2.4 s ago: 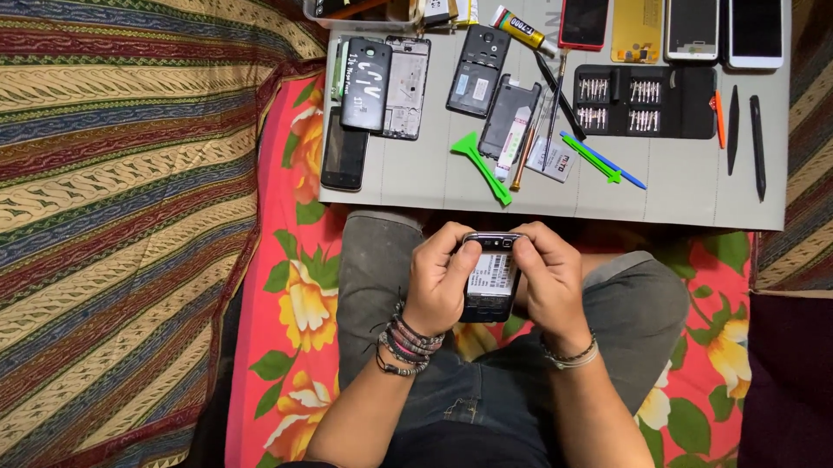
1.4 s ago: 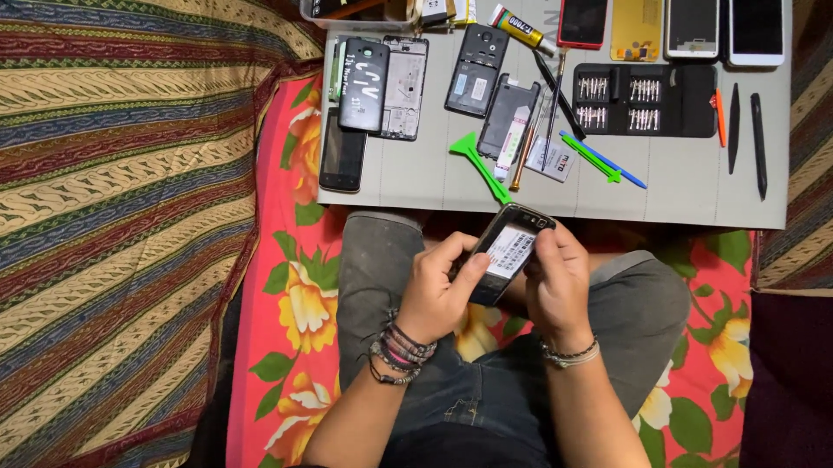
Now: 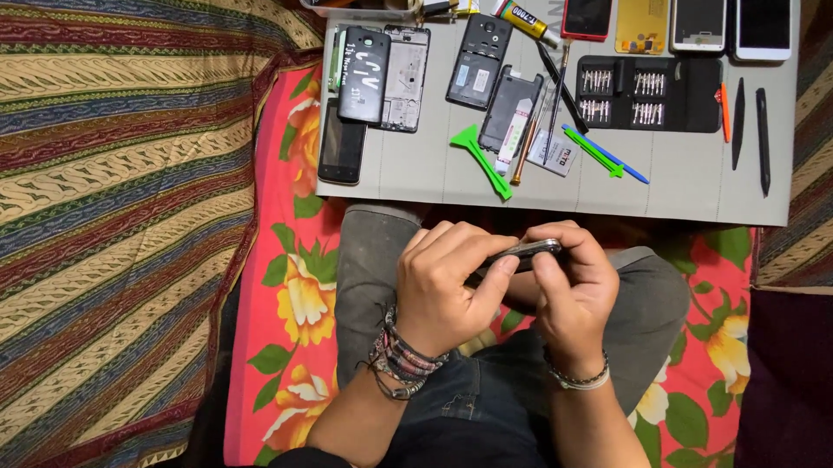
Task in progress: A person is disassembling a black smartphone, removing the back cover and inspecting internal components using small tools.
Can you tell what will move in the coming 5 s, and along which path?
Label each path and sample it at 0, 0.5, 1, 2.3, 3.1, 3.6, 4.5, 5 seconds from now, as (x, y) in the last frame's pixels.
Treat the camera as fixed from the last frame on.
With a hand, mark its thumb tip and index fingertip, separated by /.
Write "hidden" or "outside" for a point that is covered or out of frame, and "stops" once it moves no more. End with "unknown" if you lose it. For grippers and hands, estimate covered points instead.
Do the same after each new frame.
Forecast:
black smartphone with open back and white label: (518, 255) (525, 266) (522, 269) (516, 271) (530, 278) (514, 276) (507, 275) (514, 265)
left hand: (513, 254)/(517, 245) (515, 265)/(518, 272) (515, 270)/(519, 269) (517, 273)/(523, 263) (522, 279)/(529, 275) (510, 277)/(517, 248) (500, 268)/(500, 244) (493, 264)/(492, 245)
right hand: (538, 253)/(531, 236) (534, 269)/(526, 261) (527, 273)/(521, 263) (541, 276)/(530, 256) (545, 283)/(537, 269) (555, 262)/(557, 227) (539, 265)/(549, 222) (560, 234)/(552, 222)

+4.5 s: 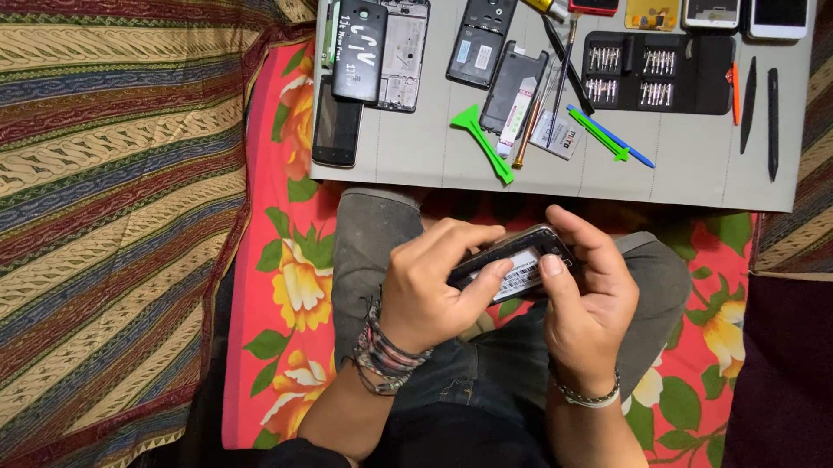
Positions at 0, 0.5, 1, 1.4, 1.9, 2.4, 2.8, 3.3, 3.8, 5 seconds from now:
black smartphone with open back and white label: (512, 266) (518, 255) (525, 247) (489, 246) (472, 248) (484, 260) (487, 256) (497, 247) (492, 248) (481, 264)
left hand: (505, 260)/(506, 235) (497, 255)/(496, 234) (486, 235)/(488, 239) (469, 209)/(465, 216) (466, 208)/(471, 220) (491, 222)/(495, 239) (486, 215)/(478, 247) (493, 228)/(497, 255) (488, 230)/(492, 255) (481, 232)/(482, 254)
right hand: (545, 256)/(557, 211) (567, 223)/(559, 210) (557, 222)/(557, 221) (515, 225)/(515, 230) (499, 243)/(488, 249) (510, 227)/(504, 252) (517, 206)/(512, 245) (536, 199)/(508, 233) (532, 192)/(513, 238) (500, 204)/(493, 234)

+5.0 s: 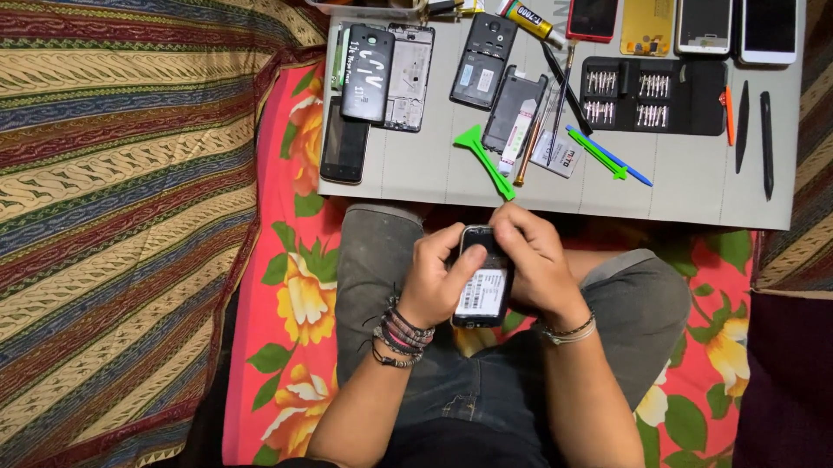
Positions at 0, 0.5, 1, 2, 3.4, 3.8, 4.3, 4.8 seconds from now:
black smartphone with open back and white label: (483, 277) (482, 274) (479, 257) (490, 194) (444, 139) (439, 156) (441, 161) (442, 164)
left hand: (483, 247)/(483, 267) (473, 234)/(481, 265) (455, 212)/(476, 238) (478, 228)/(471, 273) (445, 173)/(441, 200) (430, 185)/(429, 208) (432, 188)/(428, 211) (434, 192)/(429, 214)
right hand: (500, 220)/(494, 249) (510, 226)/(502, 258) (497, 244)/(502, 283) (509, 231)/(502, 275) (458, 168)/(449, 198) (488, 204)/(488, 194) (544, 171)/(526, 169) (524, 164)/(521, 170)

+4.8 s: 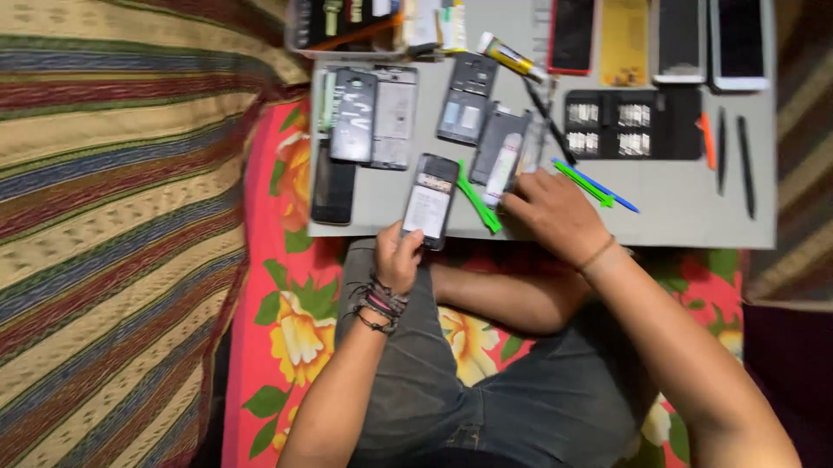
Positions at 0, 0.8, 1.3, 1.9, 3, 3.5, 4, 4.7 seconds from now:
black smartphone with open back and white label: (429, 202) (427, 198) (420, 188) (409, 186) (419, 189) (432, 184) stops
small copper-colored screwdriver: (521, 173) (514, 176) (507, 229) (477, 210) (488, 196) (458, 208) (454, 219) (467, 215)
left hand: (423, 230)/(419, 252) (426, 223)/(421, 251) (405, 212)/(405, 223) (384, 211)/(386, 210) (427, 220)/(380, 180) (425, 214)/(402, 182) (428, 232)/(418, 209) (425, 237)/(416, 203)
right hand: (511, 198)/(509, 203) (497, 206)/(507, 200) (499, 217)/(503, 212) (482, 207)/(479, 199) (494, 202)/(492, 179) (467, 213)/(460, 182) (464, 210)/(454, 200) (481, 215)/(469, 196)

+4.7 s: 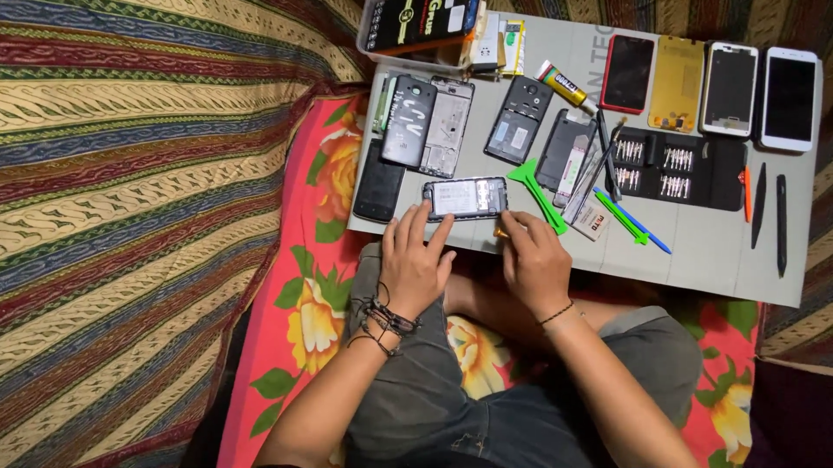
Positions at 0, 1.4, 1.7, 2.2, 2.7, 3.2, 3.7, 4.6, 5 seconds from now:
small copper-colored screwdriver: (501, 233) (503, 224) (500, 206) (509, 204) (514, 205) (513, 206) (513, 207) (511, 207) (504, 204)
left hand: (452, 248)/(451, 213) (477, 253)/(487, 215) (478, 255)/(494, 221) (483, 252)/(494, 213) (490, 258)/(495, 208) (485, 261)/(494, 201) (491, 216)/(499, 193) (493, 225)/(496, 193) (451, 208)/(434, 181)
right hand: (512, 234)/(503, 215) (509, 238)/(496, 216) (506, 220)/(498, 201) (514, 220)/(502, 200) (517, 222)/(508, 206) (517, 221)/(506, 207) (516, 221)/(506, 209) (513, 221)/(504, 211) (493, 220)/(503, 196)

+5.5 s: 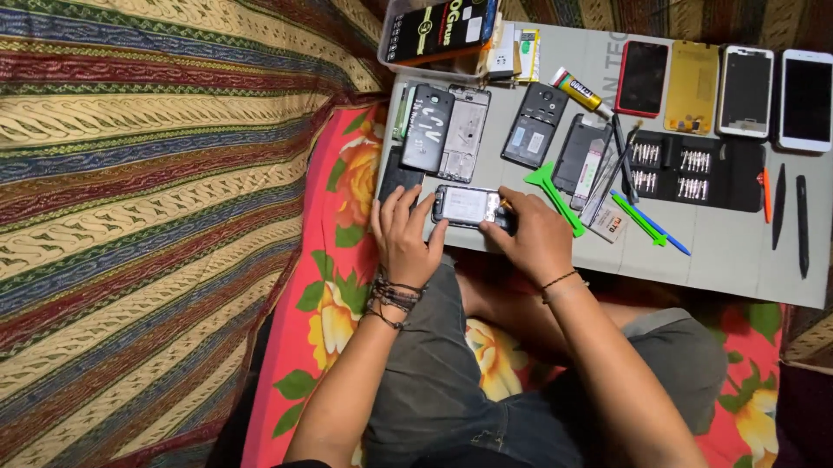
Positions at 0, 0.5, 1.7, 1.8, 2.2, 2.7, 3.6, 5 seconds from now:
small copper-colored screwdriver: (505, 204) (507, 202) (502, 192) (503, 191) (497, 195) (493, 193) (483, 183) (485, 183)
left hand: (449, 217)/(434, 195) (455, 212)/(444, 188) (466, 210)/(459, 182) (468, 211)/(462, 182) (469, 211)/(468, 183) (467, 208)/(471, 178) (451, 209)/(461, 171) (451, 207)/(461, 168)
right hand: (486, 228)/(502, 192) (499, 219)/(502, 187) (482, 217)/(503, 179) (479, 217)/(502, 178) (478, 218)/(502, 179) (478, 213)/(499, 180) (472, 214)/(501, 188) (472, 212)/(499, 184)

